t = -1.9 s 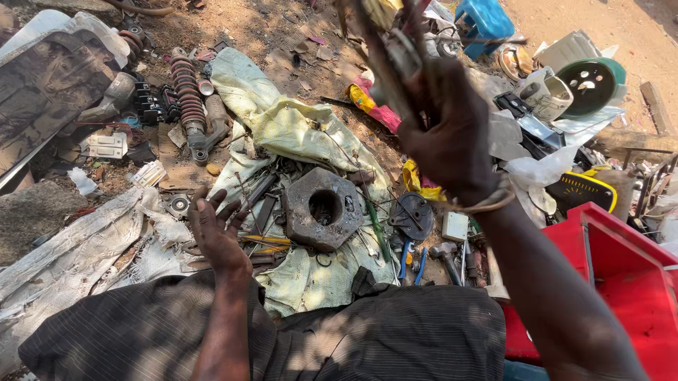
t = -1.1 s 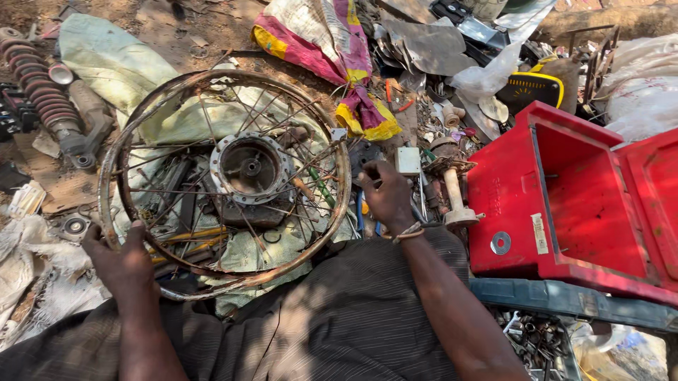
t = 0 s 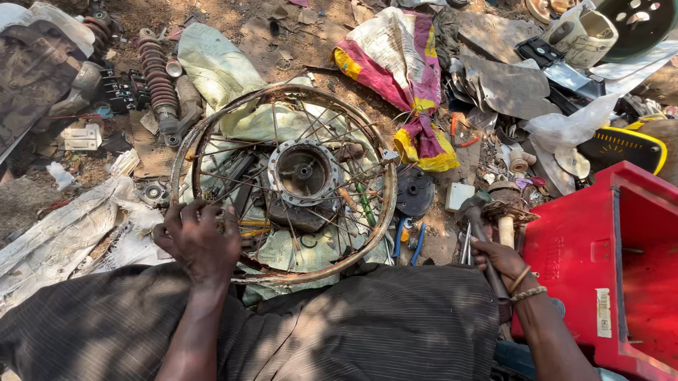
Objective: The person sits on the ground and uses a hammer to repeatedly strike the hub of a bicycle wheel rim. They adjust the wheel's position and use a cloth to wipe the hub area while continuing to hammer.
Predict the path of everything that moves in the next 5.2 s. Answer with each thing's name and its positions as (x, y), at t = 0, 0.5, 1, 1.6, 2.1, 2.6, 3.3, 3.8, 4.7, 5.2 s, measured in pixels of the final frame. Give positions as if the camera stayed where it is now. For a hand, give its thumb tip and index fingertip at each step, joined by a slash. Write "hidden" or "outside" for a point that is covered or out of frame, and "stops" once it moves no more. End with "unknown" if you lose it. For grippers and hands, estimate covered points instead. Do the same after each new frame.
steel hammer: (485, 249) (384, 194) (354, 213) (348, 209) (358, 198) (405, 168) (394, 177) (356, 179) (342, 186) (346, 192)
left hand: (230, 208)/(215, 209) (259, 224)/(255, 219) (183, 177)/(160, 175) (176, 187)/(168, 191) (173, 186)/(195, 202) (187, 183)/(192, 217) (270, 201)/(239, 179) (234, 213)/(169, 194) (254, 242)/(174, 208) (232, 222)/(200, 226)
right hand: (474, 239)/(472, 243) (368, 209)/(371, 208) (339, 221)/(343, 222) (333, 226)/(342, 231) (347, 219)/(352, 223) (393, 202)/(402, 204) (380, 226)/(391, 226) (345, 212)/(355, 212) (334, 212)/(343, 212) (336, 209)/(344, 208)

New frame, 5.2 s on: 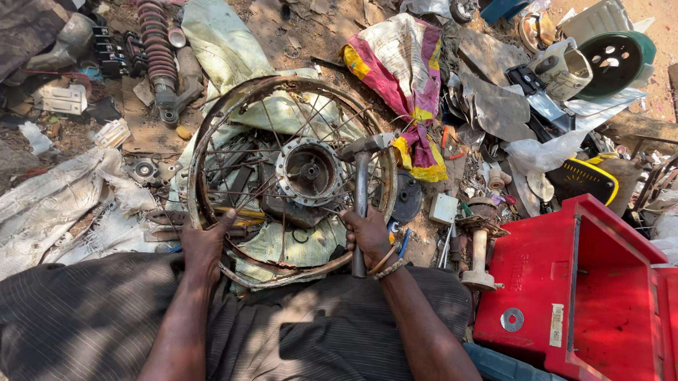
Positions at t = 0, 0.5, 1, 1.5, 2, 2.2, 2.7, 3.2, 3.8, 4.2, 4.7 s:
rusty spoked wheel: (301, 177) (305, 169) (300, 175) (306, 197) (309, 173) (298, 174) (303, 182) (304, 177) (309, 174) (305, 174) (302, 170)
steel hammer: (361, 198) (362, 194) (613, 168) (381, 223) (618, 154) (365, 195) (646, 147) (469, 156) (387, 198) (624, 171) (427, 148)
left hand: (233, 209)/(197, 208) (232, 201)/(217, 206) (228, 208)/(192, 224) (227, 203)/(214, 206) (228, 201)/(213, 207) (225, 199)/(217, 208) (225, 200)/(206, 203) (221, 199)/(211, 193) (222, 198)/(206, 194) (224, 197)/(192, 205) (224, 191)/(190, 200)
right hand: (341, 210)/(349, 210) (343, 211)/(350, 212) (551, 163)/(568, 168) (360, 230)/(368, 234) (577, 121)/(570, 141) (347, 212)/(355, 214) outside/(658, 137) (438, 203)/(445, 207) (372, 228)/(380, 231) (674, 134)/(647, 165) (405, 191)/(412, 194)

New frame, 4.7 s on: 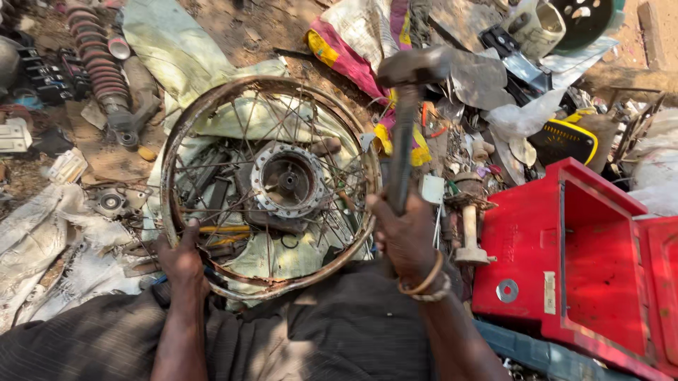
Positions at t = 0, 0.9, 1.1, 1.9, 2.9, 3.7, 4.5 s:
rusty spoked wheel: (280, 184) (291, 198) (293, 193) (292, 192) (292, 190) (277, 190) (298, 206)
steel hammer: (400, 153) (562, 132) (505, 113) (350, 174) (332, 172) (480, 189) (404, 237)
left hand: (199, 222)/(167, 234) (203, 229)/(187, 234) (211, 229)/(177, 242) (208, 231)/(196, 238) (205, 225)/(191, 228) (190, 222)/(173, 231) (208, 226)/(196, 226)
right hand: (384, 201)/(392, 202) (518, 111)/(525, 124) (433, 127)/(440, 140) (340, 175)/(348, 178) (323, 214)/(333, 212) (436, 239)/(445, 243) (371, 265)/(380, 265)

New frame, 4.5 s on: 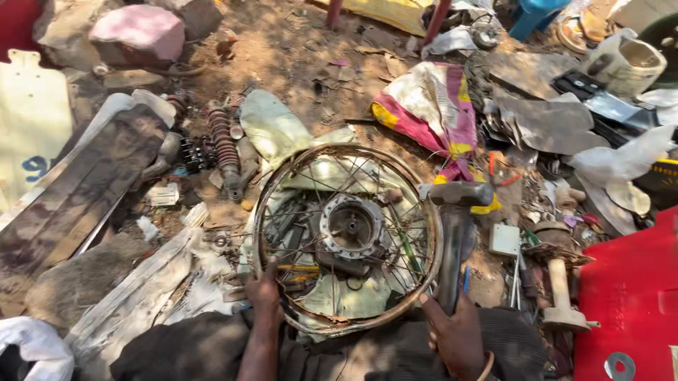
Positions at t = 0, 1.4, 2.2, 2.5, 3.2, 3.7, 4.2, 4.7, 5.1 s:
rusty spoked wheel: (350, 233) (334, 221) (337, 213) (330, 206) (335, 210) (333, 206) (330, 215) (341, 211) (339, 209)
steel hammer: (450, 259) outside (475, 268) (469, 223) (609, 228) (443, 272) (397, 298) (439, 291) (560, 248)
left hand: (272, 253)/(264, 253) (261, 255)/(257, 256) (261, 252)/(257, 257) (260, 253)/(245, 263) (274, 251)/(247, 270) (270, 255)/(257, 254) (269, 262)/(265, 263) stops
right hand: (418, 287)/(428, 288) (597, 239)/(598, 261) (445, 273)/(447, 276) (439, 290)/(447, 295) (506, 289)/(522, 294) (424, 327)/(434, 329) (372, 318)/(383, 320) (398, 302)/(408, 306) (468, 299)/(481, 302)

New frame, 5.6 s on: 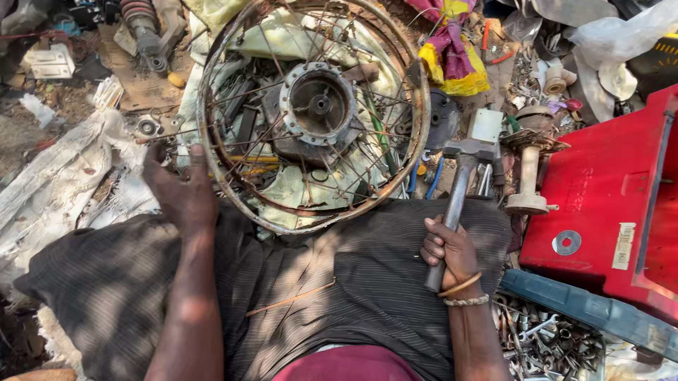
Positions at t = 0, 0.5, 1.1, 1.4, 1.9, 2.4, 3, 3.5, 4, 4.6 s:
rusty spoked wheel: (316, 109) (316, 109) (320, 124) (323, 122) (313, 123) (325, 116) stops
steel hammer: (456, 204) (448, 196) (452, 203) (451, 200) (448, 196) (440, 198) (430, 182) (446, 200) (446, 182) (430, 205)
loose rusty spoke: (291, 298) (291, 298) (291, 298) (291, 298) (291, 298) (291, 298) (291, 298) (337, 257) hidden hidden
left hand: (198, 147)/(161, 146) (400, 106)/(394, 100) (425, 95)/(412, 85) (425, 83)/(417, 84) (353, 83)/(344, 90) (211, 146)/(174, 142) (286, 238)/(291, 233) (299, 363)/(302, 328) outside (200, 103)/(161, 93)
right hand: (431, 219)/(437, 217) (424, 214)/(431, 218) (426, 213)/(434, 216) (427, 211)/(435, 215) (425, 208)/(432, 210) (415, 211)/(423, 211) (406, 217)/(416, 217) (427, 213)/(434, 217) (417, 201)/(428, 206) (412, 219)/(420, 218)

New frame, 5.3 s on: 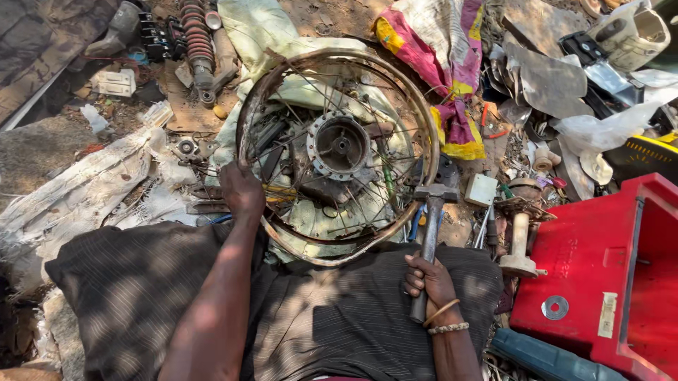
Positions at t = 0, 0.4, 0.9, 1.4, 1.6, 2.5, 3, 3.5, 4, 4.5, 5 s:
rusty spoked wheel: (338, 151) (345, 152) (352, 160) (361, 147) (365, 145) (356, 151) (359, 163) (354, 154) (351, 153) (345, 154) (339, 159)
steel hammer: (429, 241) (430, 239) (443, 248) (471, 273) (471, 274) (441, 252) (446, 255) (438, 248) (409, 197) (463, 190) (552, 182)
left hand: (246, 166)/(248, 172) (261, 153)/(235, 146) (337, 295)/(338, 268) (388, 250)/(383, 245) (427, 239)/(425, 238) (283, 116)/(272, 102) (322, 165)/(315, 126) (376, 176)/(379, 155) (362, 135)/(360, 115) (368, 138)/(367, 118) (356, 143)/(361, 122)
right hand: (414, 261)/(419, 260) (412, 257)/(418, 257) (423, 260)/(429, 260) (437, 295)/(444, 294) (437, 291)/(444, 290) (415, 269)/(422, 269) (418, 271)/(424, 270) (413, 270)/(419, 273) (386, 218)/(388, 226) (419, 186)/(421, 198) (459, 206)/(461, 219)

